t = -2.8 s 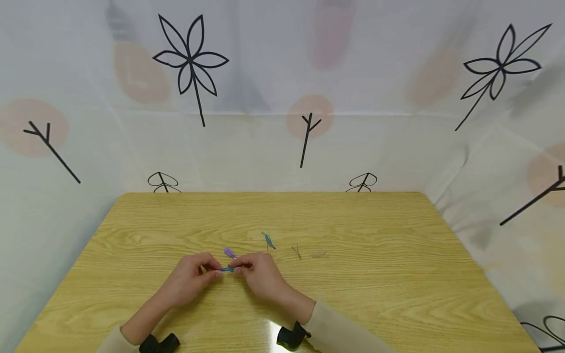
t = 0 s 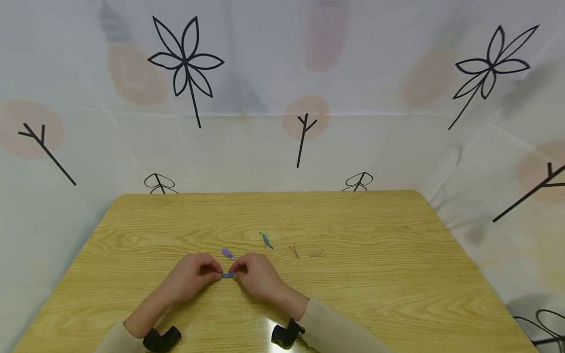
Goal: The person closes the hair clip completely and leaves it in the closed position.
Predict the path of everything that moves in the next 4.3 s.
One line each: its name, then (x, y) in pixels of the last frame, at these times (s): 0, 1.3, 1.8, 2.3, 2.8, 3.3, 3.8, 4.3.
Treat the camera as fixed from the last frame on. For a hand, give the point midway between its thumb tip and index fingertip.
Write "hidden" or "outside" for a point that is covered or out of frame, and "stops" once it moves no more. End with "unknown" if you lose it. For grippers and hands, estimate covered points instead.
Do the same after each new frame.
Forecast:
left hand: (228, 276) (232, 253) (233, 257) (233, 256) (235, 255) (233, 251) (235, 254) (237, 256)
right hand: (239, 276) (241, 257) stops

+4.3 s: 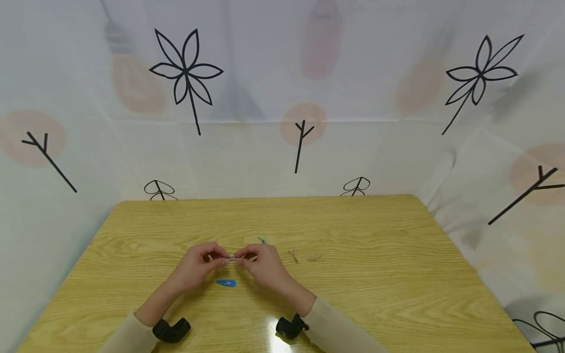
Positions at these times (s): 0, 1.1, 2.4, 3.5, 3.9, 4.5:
purple snap hair clip: (232, 259) (233, 260) (233, 264) (229, 275) (227, 278) (226, 279)
left hand: (236, 260) (237, 262) (237, 265) (233, 275) stops
right hand: (242, 261) (244, 262) (244, 265) (241, 276) stops

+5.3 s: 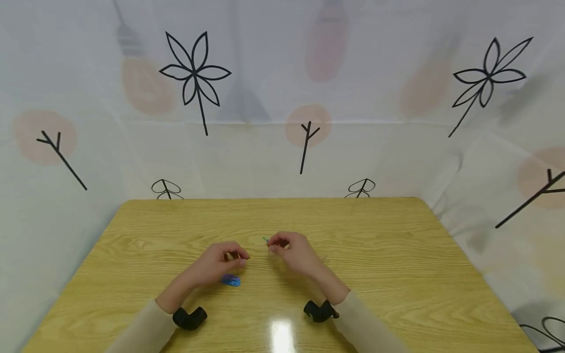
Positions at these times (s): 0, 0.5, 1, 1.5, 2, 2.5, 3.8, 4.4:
pink snap hair clip: (298, 255) (297, 254) (294, 257) (284, 260) (278, 264) (276, 267) (275, 262) (275, 262)
left hand: (254, 261) (277, 259) (282, 263) (282, 262) (282, 264) stops
right hand: (277, 248) (306, 254) (303, 259) (297, 264) (292, 266) (288, 267) stops

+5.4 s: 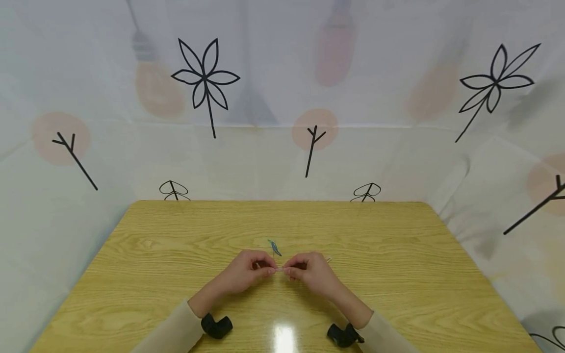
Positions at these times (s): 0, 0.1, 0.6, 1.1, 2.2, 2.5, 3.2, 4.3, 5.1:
pink snap hair clip: (280, 269) (280, 272) (279, 279) (278, 286) (281, 289) stops
left hand: (284, 271) (284, 273) (284, 281) (283, 287) (283, 284) (290, 277) (321, 260) (326, 268) (330, 267)
right hand: (291, 272) (291, 273) (290, 279) (289, 287) (292, 280) (302, 268) (334, 252) (333, 261) (330, 261)

